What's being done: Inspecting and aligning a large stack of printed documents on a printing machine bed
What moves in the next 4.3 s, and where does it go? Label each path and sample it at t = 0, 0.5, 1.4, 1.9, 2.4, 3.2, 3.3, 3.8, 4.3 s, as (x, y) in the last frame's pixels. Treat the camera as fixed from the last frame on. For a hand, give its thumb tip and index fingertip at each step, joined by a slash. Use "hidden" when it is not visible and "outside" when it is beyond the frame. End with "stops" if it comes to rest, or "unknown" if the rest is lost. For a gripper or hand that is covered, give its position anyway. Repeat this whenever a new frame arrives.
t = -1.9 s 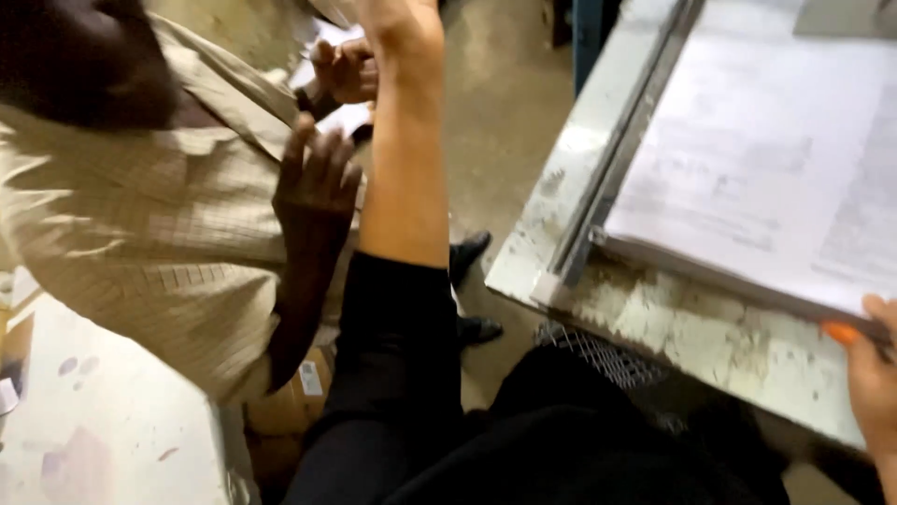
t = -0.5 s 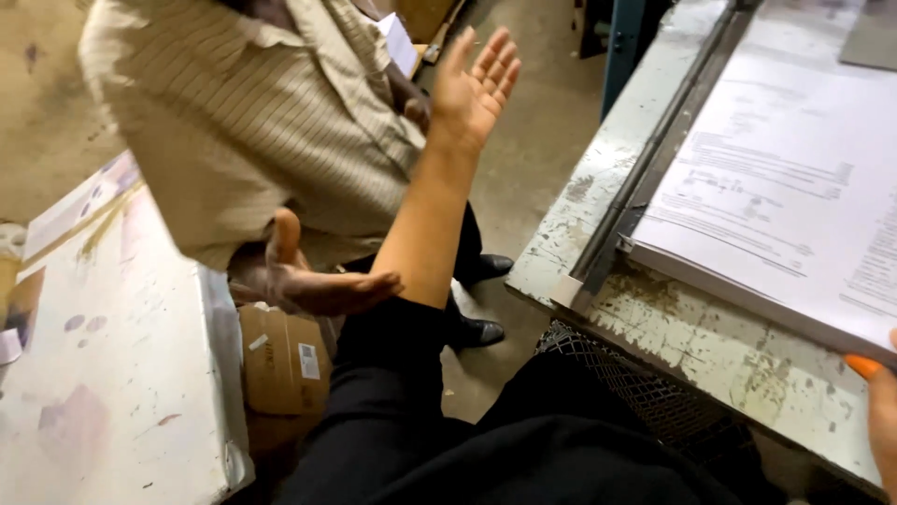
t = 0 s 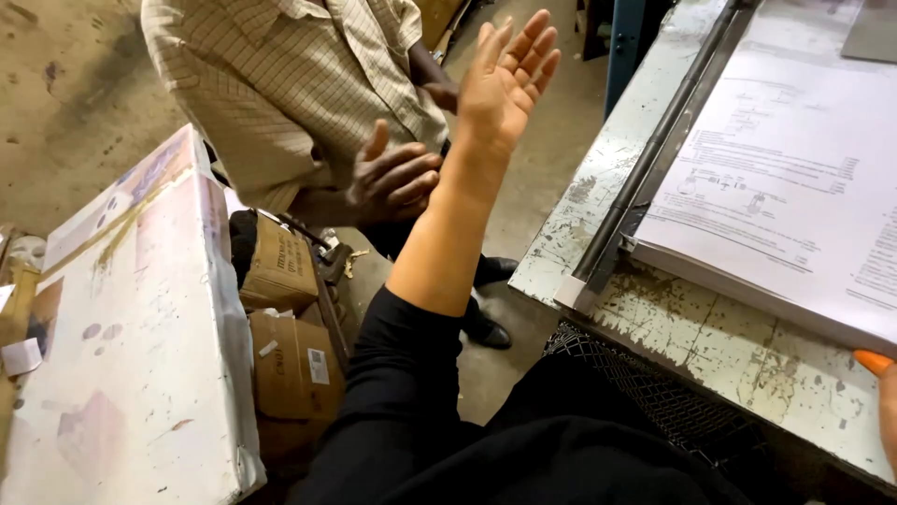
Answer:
left hand: (509, 26)/(490, 16) (525, 51)/(498, 19) (567, 139)/(528, 120) (630, 186)/(591, 149) (626, 201)/(589, 158) (768, 281)/(804, 218) (779, 313)/(844, 257) (758, 328)/(841, 300) (749, 326)/(843, 301)

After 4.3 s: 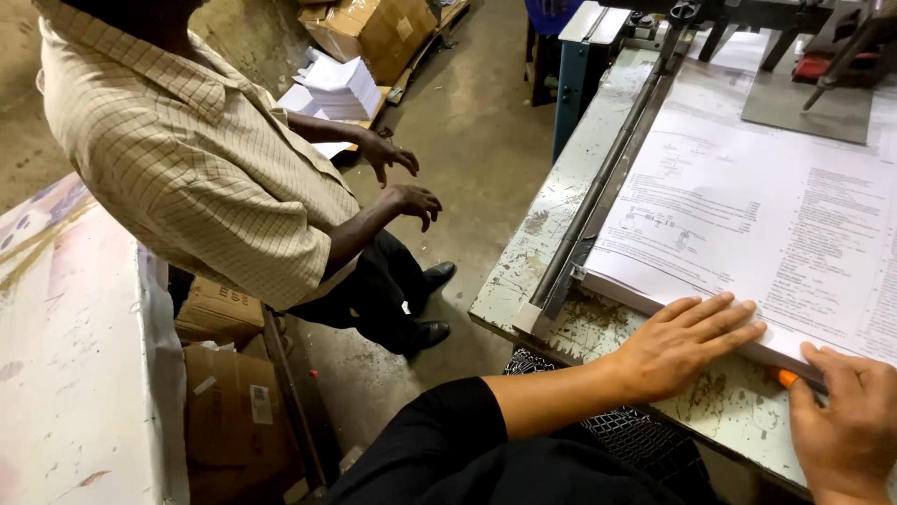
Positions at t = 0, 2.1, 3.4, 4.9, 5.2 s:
left hand: (687, 350)/(760, 326) (755, 359)/(785, 292) (728, 351)/(778, 321) stops

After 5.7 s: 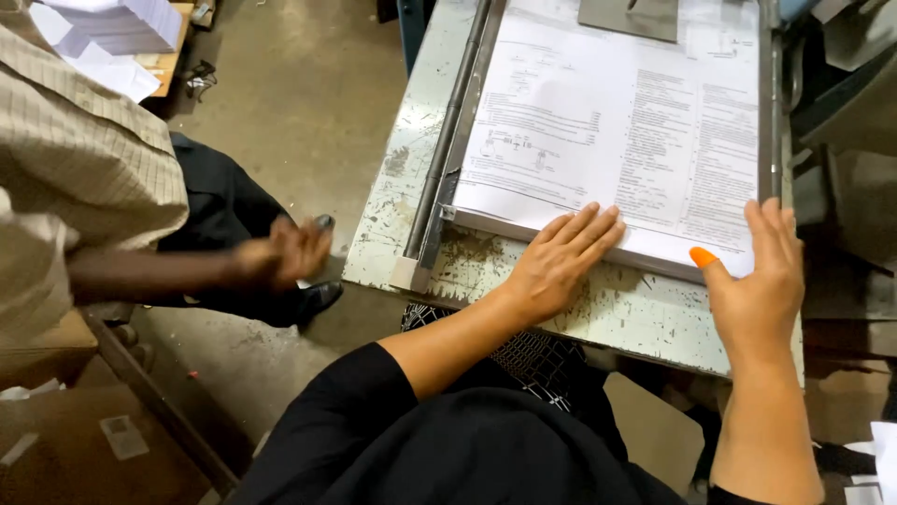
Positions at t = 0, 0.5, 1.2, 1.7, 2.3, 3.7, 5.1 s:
left hand: (566, 261)/(621, 226) (589, 271)/(644, 254) (590, 280)/(640, 252) (591, 281)/(637, 252) (592, 275)/(628, 243) (593, 272)/(638, 237) (532, 199)/(522, 221)
right hand: (698, 255)/(750, 206) (694, 254)/(789, 206) (682, 240)/(780, 212) (679, 238)/(780, 214) (690, 236)/(778, 213) (651, 251)/(662, 215) (638, 256)/(627, 228)

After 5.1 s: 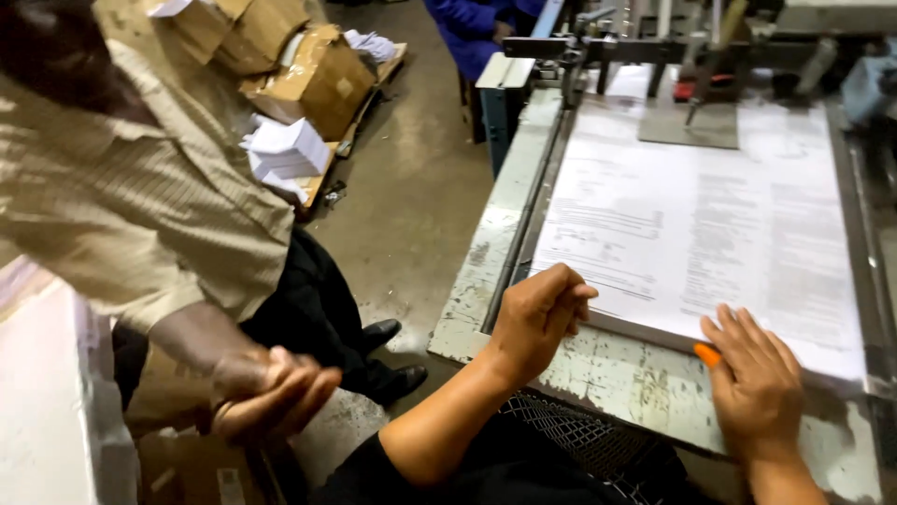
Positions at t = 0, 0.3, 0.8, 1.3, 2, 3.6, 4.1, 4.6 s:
left hand: (588, 289)/(582, 307) (509, 218)/(503, 236) (465, 145)/(469, 139) (470, 135)/(447, 36) (396, 93)/(340, 38) (267, 170)/(273, 156) (348, 65)/(345, 77) (337, 91)/(348, 83)
right hand: (722, 352)/(704, 323) (707, 350)/(704, 321) (716, 359)/(705, 324) (699, 358)/(707, 326) (703, 354)/(707, 325) (696, 357)/(703, 331) (703, 356)/(707, 329) (703, 353)/(708, 328)

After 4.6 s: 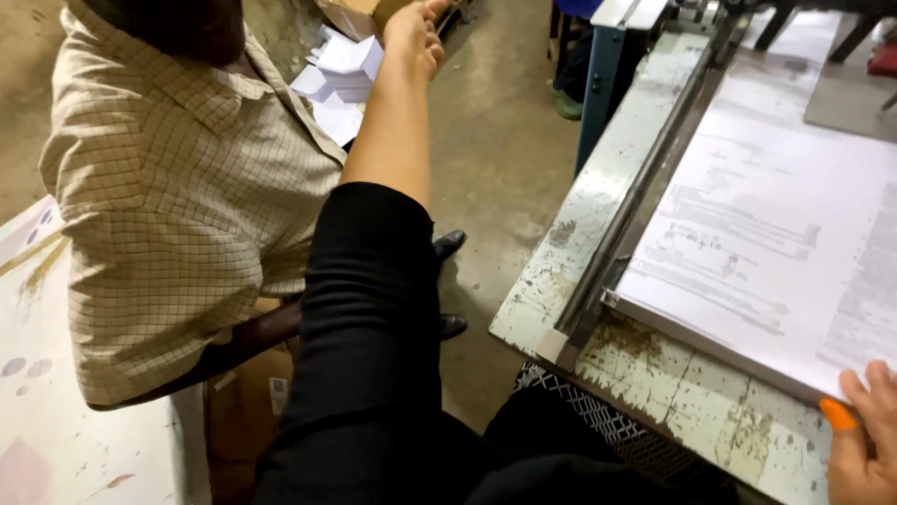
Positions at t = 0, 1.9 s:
left hand: (431, 9)/outside outside

